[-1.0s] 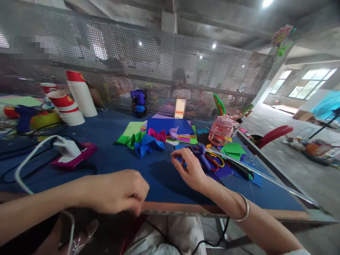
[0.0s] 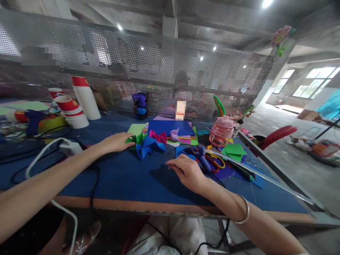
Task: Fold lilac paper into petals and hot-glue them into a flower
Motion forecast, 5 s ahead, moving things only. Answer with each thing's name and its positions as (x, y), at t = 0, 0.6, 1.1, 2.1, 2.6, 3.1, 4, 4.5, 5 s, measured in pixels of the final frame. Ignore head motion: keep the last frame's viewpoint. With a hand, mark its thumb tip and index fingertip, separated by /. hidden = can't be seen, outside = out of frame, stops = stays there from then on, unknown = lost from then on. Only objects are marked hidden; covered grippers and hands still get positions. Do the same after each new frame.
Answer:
green folded paper petal: (130, 140) (133, 125) (170, 160) (168, 163) (169, 161) (171, 163) (170, 154) (166, 158) (169, 165)
left hand: (135, 143)/(133, 138) (139, 127)/(133, 127) (171, 160)/(174, 157) (175, 158)/(168, 162) (148, 212)/(164, 207) (168, 155)/(172, 157) (171, 153)/(168, 150) (172, 158)/(172, 157) (170, 165)/(172, 167)
right hand: (173, 166)/(165, 165) (172, 165)/(175, 173) (175, 162)/(171, 165) (174, 161)/(173, 159) (180, 156)/(177, 150) (179, 160)/(176, 158) (179, 155)/(180, 157) (176, 157)/(176, 160) (172, 161)/(171, 160)

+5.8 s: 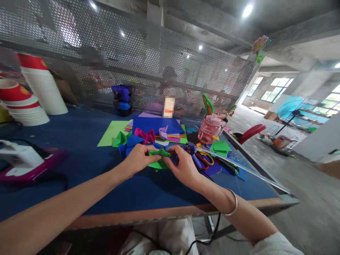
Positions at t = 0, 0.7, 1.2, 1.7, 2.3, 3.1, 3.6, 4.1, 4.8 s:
green folded paper petal: (159, 159) (159, 159) (162, 161) (163, 164) (161, 163) (161, 163) (160, 166) (160, 169) (163, 168)
right hand: (166, 158)/(167, 154) (163, 159)/(167, 159) (169, 162)/(170, 161) (170, 164)/(170, 164) (165, 161)/(168, 162) (166, 159)/(167, 161) (169, 161)/(164, 161) (168, 164)/(166, 170) (169, 164)/(168, 169)

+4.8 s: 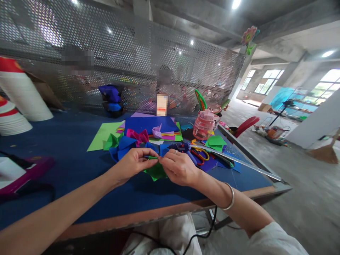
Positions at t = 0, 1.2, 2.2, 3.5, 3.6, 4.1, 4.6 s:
green folded paper petal: (156, 169) (156, 170) (156, 169) (156, 159) stops
left hand: (161, 163)/(159, 160) (154, 163)/(155, 167) (156, 163)/(155, 169) (155, 152)/(152, 153) (156, 153)/(154, 152) (155, 152)/(157, 153) (156, 153)/(160, 150)
right hand: (162, 164)/(161, 169) (163, 162)/(163, 169) (160, 163)/(160, 169) (161, 152)/(159, 157) (162, 153)/(158, 155) (161, 156)/(156, 158) (163, 156)/(156, 154)

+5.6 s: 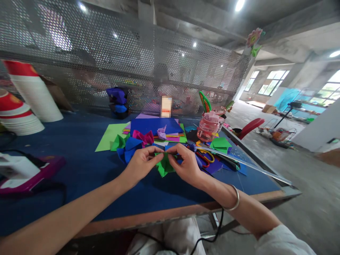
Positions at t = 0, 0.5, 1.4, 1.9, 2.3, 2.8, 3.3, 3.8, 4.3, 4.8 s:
left hand: (166, 156)/(165, 155) (165, 156)/(165, 156) (164, 158)/(165, 159) (161, 160)/(162, 162) (165, 164)/(168, 163) (165, 170)/(170, 167) (165, 159)/(165, 153) (165, 157)/(165, 153) (161, 153)/(161, 152) (163, 154)/(164, 152)
right hand: (170, 156)/(166, 156) (170, 161)/(166, 162) (170, 158)/(170, 162) (169, 160)/(168, 164) (171, 159)/(169, 163) (172, 159)/(169, 164) (168, 157)/(165, 149) (170, 160)/(169, 159) (168, 158)/(165, 154) (168, 156)/(165, 154)

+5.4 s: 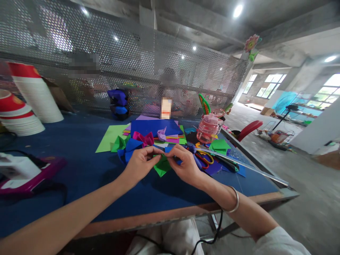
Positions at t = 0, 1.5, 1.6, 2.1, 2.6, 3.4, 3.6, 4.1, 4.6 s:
green folded paper petal: (162, 164) (164, 168) (164, 169) (164, 167) (165, 166) (166, 157) (164, 157) (155, 150) (157, 151)
left hand: (164, 157)/(164, 155) (164, 160)/(167, 157) (164, 160)/(166, 156) (160, 160)/(161, 164) (163, 158)/(163, 166) (170, 157)/(169, 148) (168, 157)/(169, 150) (159, 148)/(161, 144) (160, 151)/(164, 148)
right hand: (170, 157)/(166, 160) (170, 159)/(169, 163) (170, 159)/(169, 163) (169, 161)/(168, 164) (169, 160)/(166, 162) (172, 152)/(167, 151) (170, 153)/(166, 150) (169, 156)/(167, 152) (155, 170)/(162, 168)

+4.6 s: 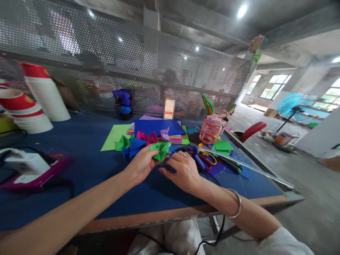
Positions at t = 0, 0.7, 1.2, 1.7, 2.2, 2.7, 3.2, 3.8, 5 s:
green folded paper petal: (160, 151) (159, 151) (165, 161) (163, 160) (163, 157) (156, 149) (155, 150) (156, 151) (156, 153)
blue hot glue gun: (194, 150) (194, 150) (194, 150) (194, 150) (194, 150) (192, 152) (192, 141) (179, 157) (177, 159)
left hand: (164, 151)/(167, 148) (161, 151)/(163, 145) (170, 159)/(172, 153) (169, 157)/(168, 161) (168, 155)/(167, 156) (160, 147)/(159, 147) (159, 148)/(159, 148) (158, 150)/(158, 153) (157, 152)/(158, 156)
right hand: (159, 169)/(165, 167) (161, 185)/(148, 188) (170, 157)/(168, 154) (170, 158)/(170, 161) (173, 155)/(169, 153) (201, 162)/(204, 157) (185, 147)/(188, 151) (178, 161)/(180, 161) (180, 162)/(180, 164)

